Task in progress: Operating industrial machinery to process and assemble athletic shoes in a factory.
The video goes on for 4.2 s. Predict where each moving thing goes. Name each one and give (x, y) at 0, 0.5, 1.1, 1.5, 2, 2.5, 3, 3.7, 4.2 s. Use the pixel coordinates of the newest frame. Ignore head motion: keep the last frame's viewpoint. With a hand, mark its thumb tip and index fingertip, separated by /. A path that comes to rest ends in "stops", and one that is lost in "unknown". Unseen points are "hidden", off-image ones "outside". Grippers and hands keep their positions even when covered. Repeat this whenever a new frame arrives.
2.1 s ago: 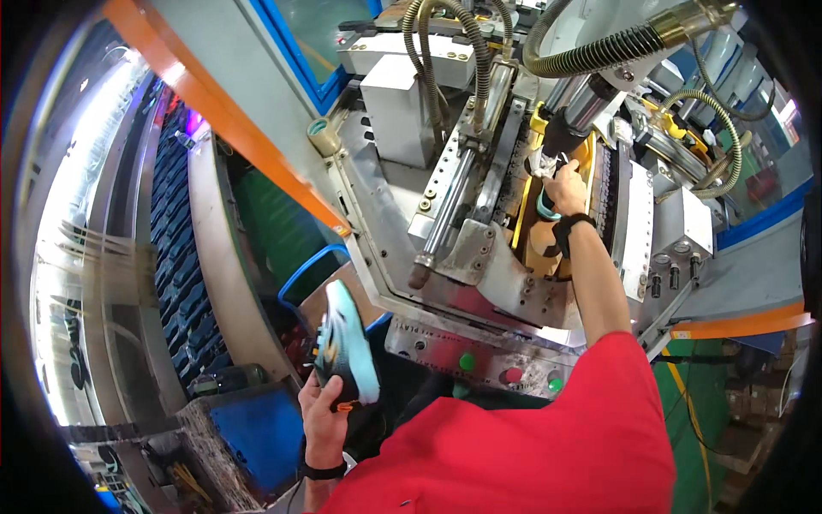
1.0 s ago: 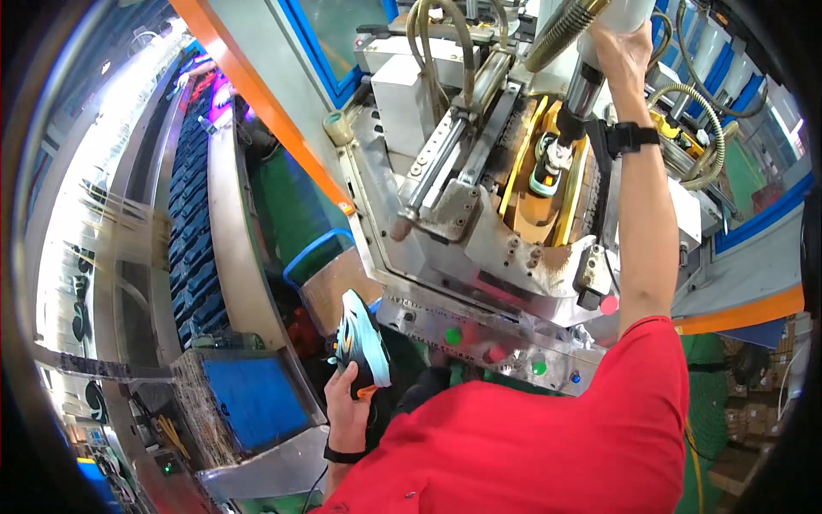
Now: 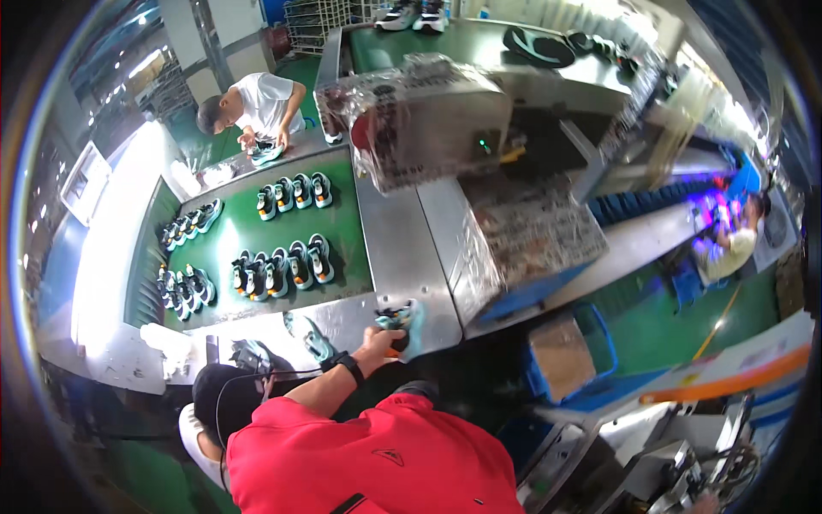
black and turquoise sneaker: (402, 329) (344, 260) (332, 256) stops
black and turquoise sneaker: (539, 48) (555, 52) (529, 36) (591, 306) outside outside outside outside hidden
black and turquoise sneaker: hidden hidden hidden hidden outside outside outside (562, 455) (420, 349)
left hand: (405, 332)/(401, 333) (355, 272)/(337, 267) (364, 264)/(348, 255) (569, 275)/(598, 328) outside outside (603, 512)/(607, 503) (525, 441)/(523, 436) (414, 348)/(410, 346)

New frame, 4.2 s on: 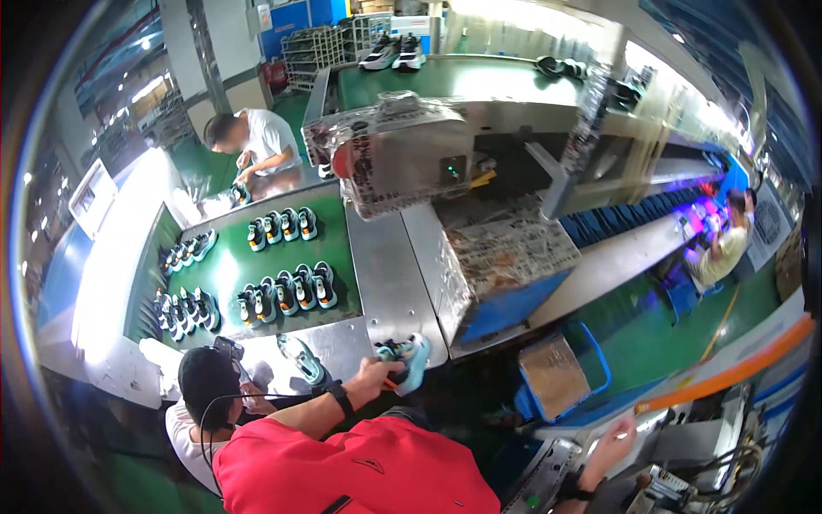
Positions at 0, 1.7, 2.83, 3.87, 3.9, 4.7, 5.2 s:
black and turquoise sneaker: (405, 362) (309, 288) stops
black and turquoise sneaker: hidden (482, 79) hidden outside outside hidden hidden
black and turquoise sneaker: hidden hidden outside (554, 444) (544, 446) (352, 328) (322, 281)
left hand: (401, 364)/(398, 364) (454, 280)/(474, 264) outside (524, 460)/(538, 440) (522, 461)/(533, 444) (355, 332)/(351, 333) (340, 300)/(318, 290)
right hand: (616, 422)/(622, 417) (487, 108)/(524, 64) unknown

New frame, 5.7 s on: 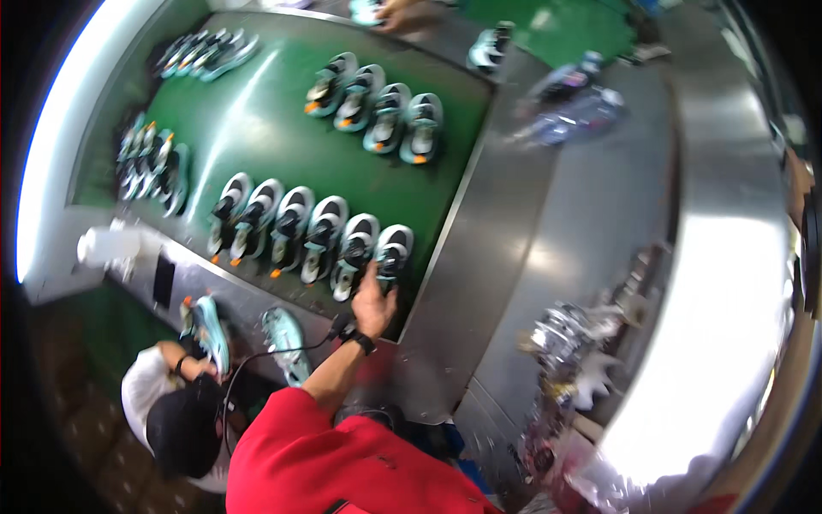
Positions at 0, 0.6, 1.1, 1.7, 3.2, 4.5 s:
black and turquoise sneaker: (392, 257) (334, 265) stops
black and turquoise sneaker: hidden hidden hidden outside outside (424, 142)
left hand: (385, 293)/(363, 264) (468, 459)/(480, 429) outside outside outside (421, 165)/(406, 144)

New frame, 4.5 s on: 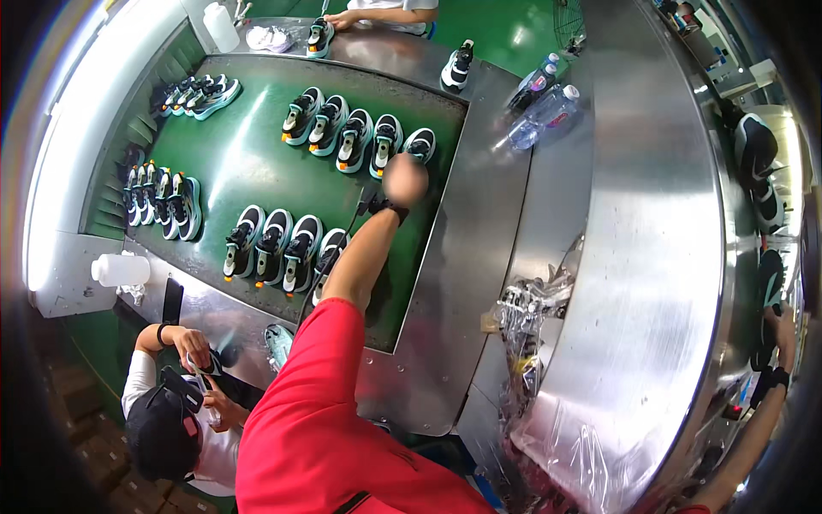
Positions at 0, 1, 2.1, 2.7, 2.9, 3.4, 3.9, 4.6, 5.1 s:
black and turquoise sneaker: (416, 152) hidden hidden hidden hidden (420, 148) (420, 148) (420, 148) (414, 174)
black and turquoise sneaker: (768, 306) outside outside outside outside outside hidden hidden hidden
black and turquoise sneaker: hidden hidden outside outside outside outside (419, 342) (458, 149) (452, 159)
left hand: (420, 174)/(405, 157) outside outside outside outside outside/(401, 504) (417, 343)/(416, 337) (466, 170)/(455, 149) (415, 196)/(417, 169)
right hand: (769, 308)/(780, 292) outside outside outside outside outside outside (757, 154)/(766, 144) (776, 219)/(787, 214)

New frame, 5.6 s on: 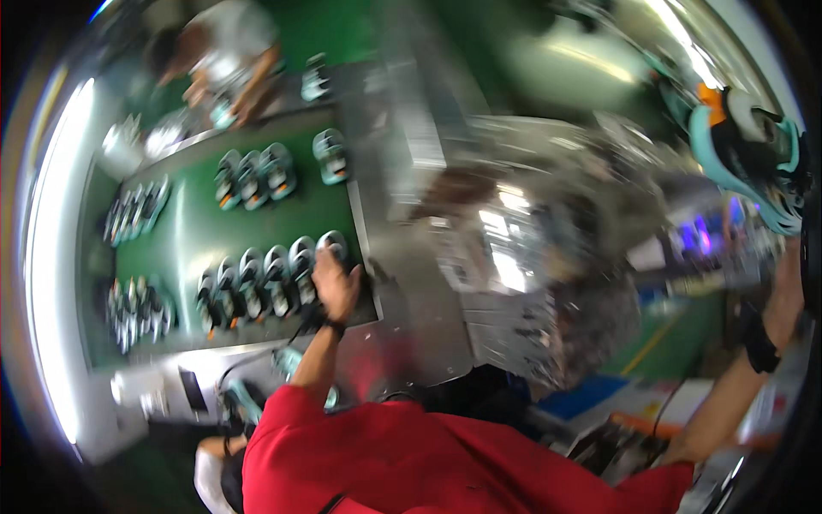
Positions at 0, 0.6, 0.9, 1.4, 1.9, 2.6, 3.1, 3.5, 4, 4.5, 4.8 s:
black and turquoise sneaker: (333, 254) hidden hidden hidden hidden (320, 269) (320, 269) (320, 269) (320, 269) hidden hidden
black and turquoise sneaker: (748, 157) (609, 513) outside outside outside outside hidden hidden hidden hidden hidden
black and turquoise sneaker: hidden outside outside outside outside (559, 484) (424, 399) (353, 280) (348, 258) hidden hidden
black and turquoise sneaker: hidden hidden hidden hidden hidden hidden (687, 114) (687, 114) (696, 116) (769, 242) (622, 476)
left hand: (355, 267)/(327, 243) (605, 490)/(598, 501) outside outside outside (542, 478)/(538, 472) (422, 390)/(415, 382) (358, 291)/(341, 285) (358, 285)/(333, 274) (490, 368)/(492, 366) (625, 461)/(616, 471)

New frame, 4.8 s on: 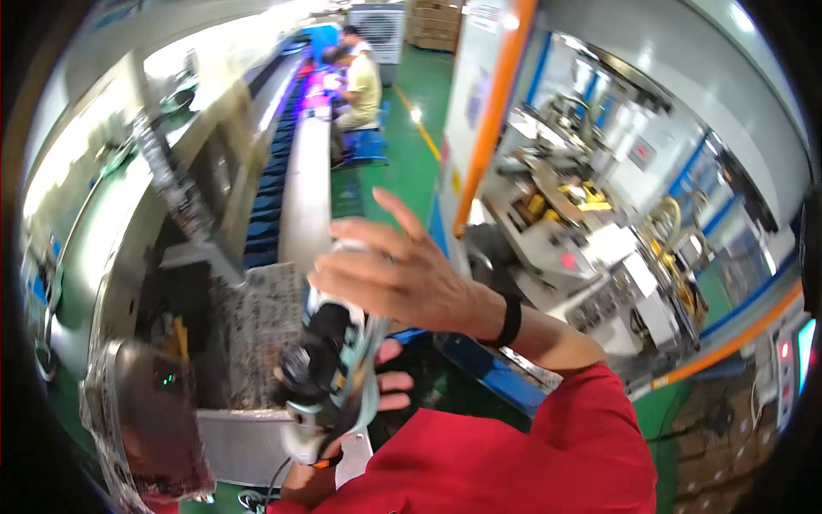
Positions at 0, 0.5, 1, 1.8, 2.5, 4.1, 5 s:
black and turquoise sneaker: (334, 360) (605, 306) (664, 363) (604, 270) (612, 263) hidden hidden
black and turquoise sneaker: hidden hidden (620, 273) (579, 262) (494, 348) outside hidden
black and turquoise sneaker: hidden hidden hidden hidden hidden (49, 332) (503, 318)
left hand: (302, 366)/(365, 334) (600, 322)/(584, 296) (622, 290)/(609, 277) (563, 281)/(554, 277) (482, 368)/(477, 366) (223, 508)/outside (479, 350)/(502, 315)
right hand: (351, 292)/(316, 277) (602, 321)/(613, 303) (671, 367)/(682, 359) (615, 260)/(622, 259) (513, 334)/(510, 328) unknown

